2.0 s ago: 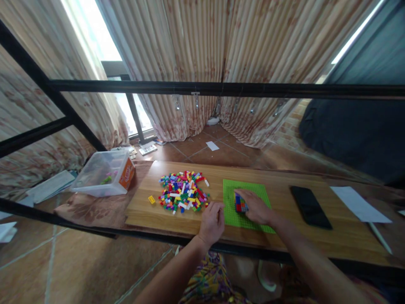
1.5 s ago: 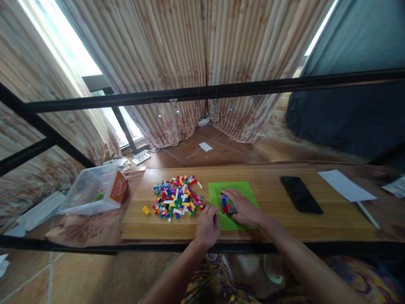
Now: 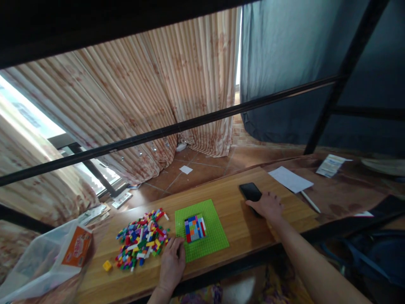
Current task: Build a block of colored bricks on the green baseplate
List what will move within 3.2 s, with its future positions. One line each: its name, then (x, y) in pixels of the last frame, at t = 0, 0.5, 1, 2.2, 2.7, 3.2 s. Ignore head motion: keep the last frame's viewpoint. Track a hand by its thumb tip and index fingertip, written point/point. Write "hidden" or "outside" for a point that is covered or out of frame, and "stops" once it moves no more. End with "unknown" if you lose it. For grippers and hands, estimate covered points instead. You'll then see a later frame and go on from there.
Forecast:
black smartphone: (253, 196) (254, 197) (254, 197) (257, 209) stops
right hand: (248, 200)/(262, 194) (248, 200)/(265, 194) (249, 208)/(267, 198) (257, 196)/(268, 193) (260, 199)/(268, 194) (261, 195)/(266, 194)

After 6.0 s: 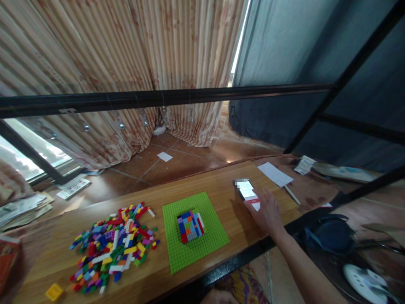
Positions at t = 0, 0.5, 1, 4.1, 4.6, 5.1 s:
right hand: (247, 201)/(253, 191) (237, 192)/(242, 185) (253, 205)/(261, 197) unknown

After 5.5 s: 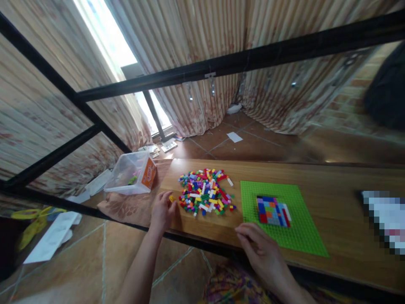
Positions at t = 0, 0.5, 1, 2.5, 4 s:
wide yellow brick: (171, 198) (228, 221) (265, 221) (265, 196) (266, 200)
left hand: (175, 201)/(175, 193) (225, 215)/(226, 217) (264, 212)/(262, 219) (258, 194)/(259, 188) (259, 196)/(264, 193)
right hand: (241, 234)/(236, 235) (254, 237)/(247, 229) (265, 227)/(264, 219) (266, 199)/(262, 199) (309, 205)/(305, 204)

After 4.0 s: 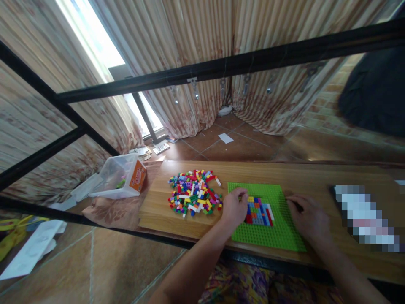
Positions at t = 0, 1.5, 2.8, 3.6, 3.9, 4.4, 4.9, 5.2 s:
long red brick: hidden hidden hidden hidden hidden (218, 195) (228, 203) (240, 211)
small purple brick: hidden hidden hidden hidden hidden (225, 195) (235, 204) (249, 212)
left hand: (245, 195)/(249, 192) (249, 196)/(259, 196) (251, 200)/(265, 203) (205, 186)/(213, 186) (209, 195)/(216, 197) (216, 196)/(223, 198) (225, 204)/(233, 206) (239, 210)/(246, 213)
right hand: (289, 201)/(286, 200) (290, 200)/(284, 199) (289, 200)/(284, 199) (289, 201)/(285, 200) (290, 201)/(286, 200) (289, 201)/(285, 200) (289, 199)/(284, 197) (250, 214)/(242, 210)

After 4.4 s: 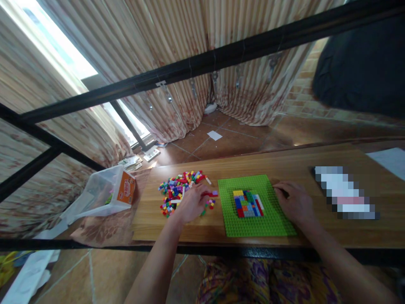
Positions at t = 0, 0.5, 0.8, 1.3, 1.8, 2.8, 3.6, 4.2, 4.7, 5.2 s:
long red brick: (209, 194) (219, 202) (231, 208) (243, 198) (245, 197) (246, 195) (245, 193) (245, 196) stops
small purple brick: (215, 193) (226, 201) (237, 207) (274, 208) (276, 210) hidden hidden hidden hidden hidden
left hand: (206, 196)/(213, 197) (216, 203)/(224, 203) (228, 207)/(235, 209) (239, 202)/(243, 202) (244, 201)/(247, 202) (246, 204)/(245, 203) (249, 205)/(249, 200) (244, 208)/(246, 199) (233, 212)/(238, 203) (233, 213)/(238, 203)
right hand: (276, 189)/(272, 189) (275, 187)/(271, 186) (238, 209)/(231, 206) (277, 209)/(271, 211) (278, 213)/(274, 212) (253, 197)/(243, 190) (250, 199)/(242, 192) (269, 198)/(266, 200) (252, 196)/(254, 196) (253, 192)/(247, 190)

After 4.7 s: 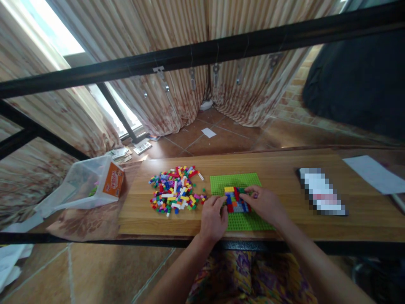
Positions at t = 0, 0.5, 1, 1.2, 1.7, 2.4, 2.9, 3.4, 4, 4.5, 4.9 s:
left hand: (223, 207)/(228, 199) (223, 208)/(228, 199) (230, 202)/(236, 189) (232, 200)/(236, 189) (228, 207)/(234, 189) (210, 218)/(216, 208) (211, 219)/(218, 211) (211, 219)/(218, 209) (216, 220)/(221, 207) (225, 222)/(224, 207) (234, 207)/(232, 195)
right hand: (242, 193)/(244, 193) (243, 189)/(238, 187) (242, 190)/(237, 189) (243, 190)/(236, 190) (250, 188)/(247, 188) (249, 188)/(246, 186) (248, 187)/(243, 187) (244, 190)/(241, 189) (242, 190)/(239, 192) (254, 188)/(250, 185) (269, 196)/(266, 194)

